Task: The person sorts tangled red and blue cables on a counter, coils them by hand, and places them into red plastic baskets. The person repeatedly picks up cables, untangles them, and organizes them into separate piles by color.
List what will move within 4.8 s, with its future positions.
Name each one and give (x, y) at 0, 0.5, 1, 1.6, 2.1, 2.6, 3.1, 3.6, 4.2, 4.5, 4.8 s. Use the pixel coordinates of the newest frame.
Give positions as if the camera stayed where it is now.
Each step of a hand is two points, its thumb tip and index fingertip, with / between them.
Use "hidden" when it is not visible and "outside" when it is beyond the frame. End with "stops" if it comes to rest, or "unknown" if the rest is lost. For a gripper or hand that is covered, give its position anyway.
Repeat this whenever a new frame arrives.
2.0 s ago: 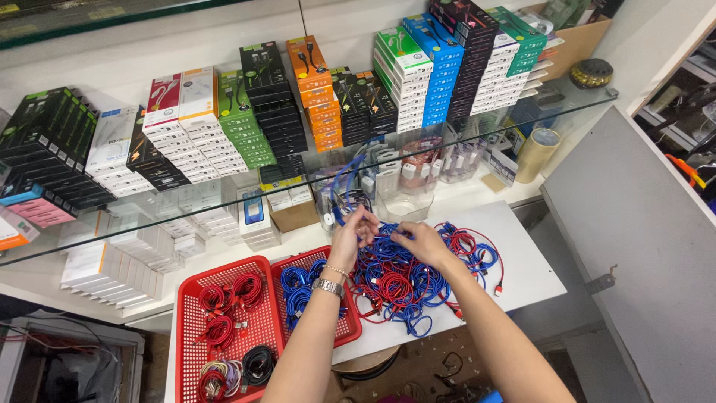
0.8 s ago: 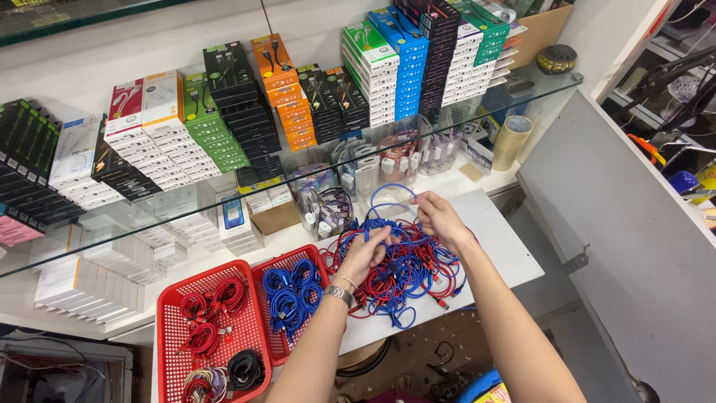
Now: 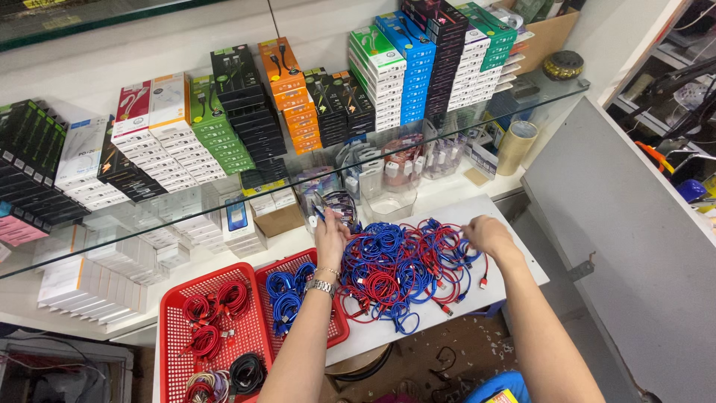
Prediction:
blue braided cable: (322, 213) (381, 224) (337, 206) (327, 229) (350, 231) (357, 236) (333, 212) (353, 248) (324, 217) (358, 245) (340, 217)
left hand: (326, 209)/(340, 217) (381, 231)/(385, 254) (307, 220)/(318, 229) (329, 232)/(334, 233) (332, 221)/(346, 221) (363, 241)/(369, 257) (346, 214)/(345, 218) (358, 253)/(353, 268) (342, 218)/(336, 222) (361, 241)/(362, 258) (322, 210)/(332, 212)
right hand: (460, 226)/(468, 234) (396, 230)/(389, 206) (416, 194)/(415, 193) (357, 254)/(351, 262) (368, 242)/(368, 250) (377, 224)/(377, 226) (372, 252)/(365, 261) (423, 210)/(423, 213) (364, 253)/(363, 257) (391, 218)/(391, 218) (374, 241)/(370, 241)

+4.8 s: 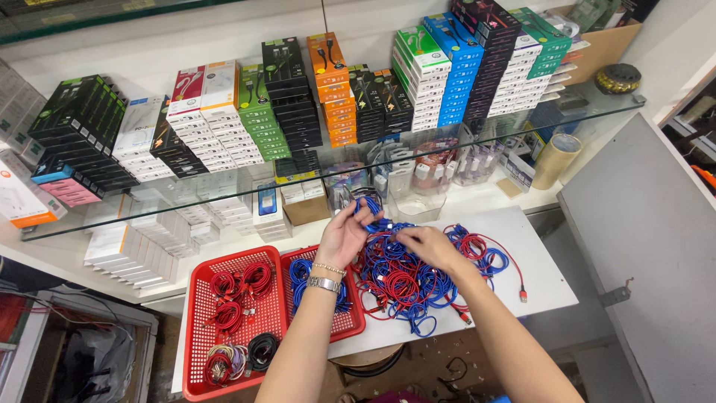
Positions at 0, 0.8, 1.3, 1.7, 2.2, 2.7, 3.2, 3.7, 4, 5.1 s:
blue braided cable: (369, 210) (380, 227) (380, 237) (378, 234) (383, 237) (396, 243) (387, 257) (340, 257) (316, 292) (327, 300)
left hand: (353, 201)/(362, 204) (370, 215)/(379, 224) (382, 228)/(381, 239) (390, 230)/(391, 231) (387, 240)/(386, 240) (392, 249)/(395, 246) (386, 264)/(388, 261) (353, 271)/(351, 269) (324, 302)/(320, 297) (336, 296)/(333, 297)
right hand: (400, 238)/(396, 237) (402, 232)/(396, 231) (390, 243)/(390, 235) (389, 231)/(380, 223) (406, 230)/(399, 222) (410, 233)/(403, 231) (401, 243)/(396, 242) (357, 262)/(351, 246) (335, 296)/(334, 287) (349, 306)/(353, 304)

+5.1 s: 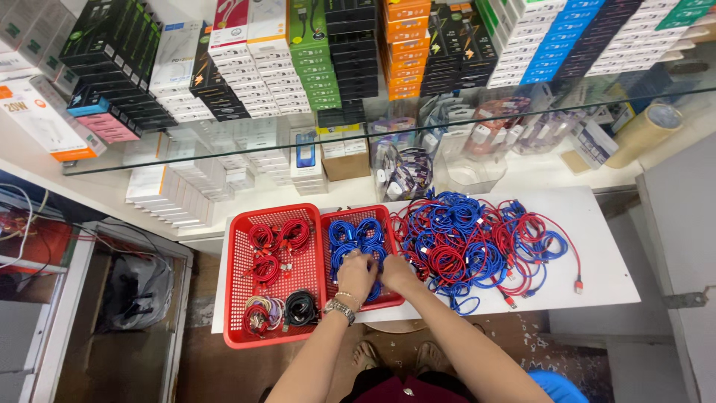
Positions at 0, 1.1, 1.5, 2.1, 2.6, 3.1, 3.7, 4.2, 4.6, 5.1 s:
blue braided cable: (373, 274) (377, 288) stops
red braided cable: hidden (502, 184) (481, 217) (481, 214) (484, 203) (479, 207) (478, 195) (462, 203) (474, 216) (467, 226)
left hand: (376, 265)/(372, 265) (490, 240)/(484, 233) (479, 212)/(475, 214) (416, 198)/(411, 192) (439, 182)/(440, 184) (464, 208)/(460, 214) (450, 215)/(452, 222) (447, 216)/(445, 200) (463, 219)/(466, 222) (463, 230)/(459, 235)
right hand: (384, 273)/(387, 271) (538, 179)/(534, 181) (490, 218)/(506, 200) (565, 237)/(560, 247) (539, 224)/(527, 240) (505, 214)/(492, 220) (514, 188)/(500, 196) (487, 210)/(472, 215) (515, 205)/(494, 211) (491, 224)/(491, 229)

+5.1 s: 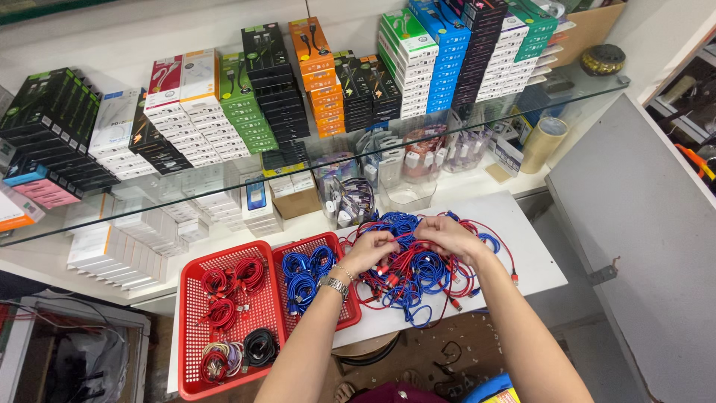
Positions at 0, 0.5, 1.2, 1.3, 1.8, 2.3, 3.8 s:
red braided cable: (401, 241) (389, 220) (370, 198) (374, 207) (389, 205) (388, 235) (389, 219)
left hand: (398, 245)/(396, 251) (361, 220)/(366, 233) (338, 194)/(351, 200) (364, 205)/(374, 214) (370, 210)/(380, 221) (385, 226)/(384, 231) (400, 216)/(393, 225)
right hand: (419, 235)/(420, 240) (431, 240)/(438, 233) (434, 265)/(434, 250) (408, 241)/(410, 214) (440, 206)/(434, 210) (401, 241)/(398, 252) (403, 244)/(397, 254)

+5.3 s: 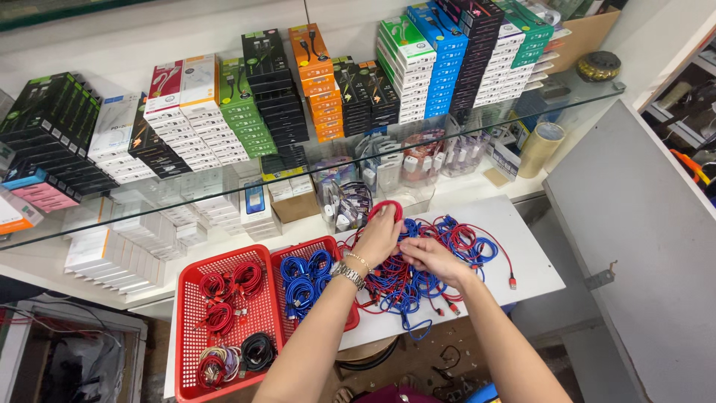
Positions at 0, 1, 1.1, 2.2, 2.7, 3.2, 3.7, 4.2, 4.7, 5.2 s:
red braided cable: (386, 212) (371, 213) (371, 214) (400, 234) (403, 240) (400, 242) (368, 237) (313, 259) (263, 272) (220, 288)
left hand: (403, 217)/(396, 217) (386, 219)/(378, 218) (384, 219)/(376, 218) (396, 235)/(391, 222) (398, 238)/(399, 221) (392, 239)/(388, 214) (357, 246)/(349, 232) (297, 266)/(291, 256) (239, 281)/(234, 273) (192, 300)/(186, 293)
right hand: (401, 247)/(401, 257) (392, 252)/(390, 250) (395, 249)/(394, 245) (417, 235)/(421, 226) (417, 233)/(413, 220) (420, 229)/(414, 231) (379, 234)/(377, 225) (324, 252)/(320, 245) (269, 265)/(266, 257) (218, 276)/(214, 270)

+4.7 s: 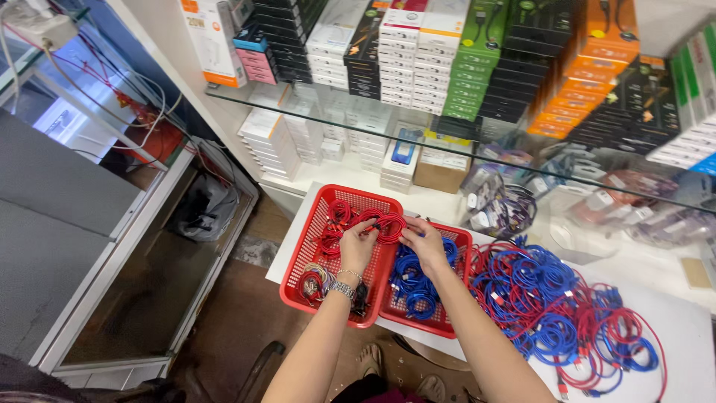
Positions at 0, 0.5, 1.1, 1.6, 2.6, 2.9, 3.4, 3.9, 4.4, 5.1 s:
red braided cable: (388, 227) (341, 214) (350, 212) (343, 211) stops
blue braided cable: hidden hidden hidden (562, 275) (567, 280) (575, 283) (614, 301) (626, 313) (688, 326) (646, 319)
left hand: (376, 231)/(373, 220) (324, 217)/(321, 208) (344, 204)/(339, 193) (450, 233)/(452, 228) (547, 280)/(532, 269) (550, 279)/(543, 261) (588, 291)/(587, 283) (601, 287)/(591, 293) (635, 347)/(641, 317) (599, 288)/(605, 290)
right hand: (404, 230)/(403, 219) (351, 208)/(350, 200) (357, 207)/(362, 199) (452, 228)/(452, 221) (560, 299)/(568, 285) (567, 302)/(573, 295) (612, 301)/(614, 292) (637, 321)/(624, 322) outside (650, 305)/(650, 284)

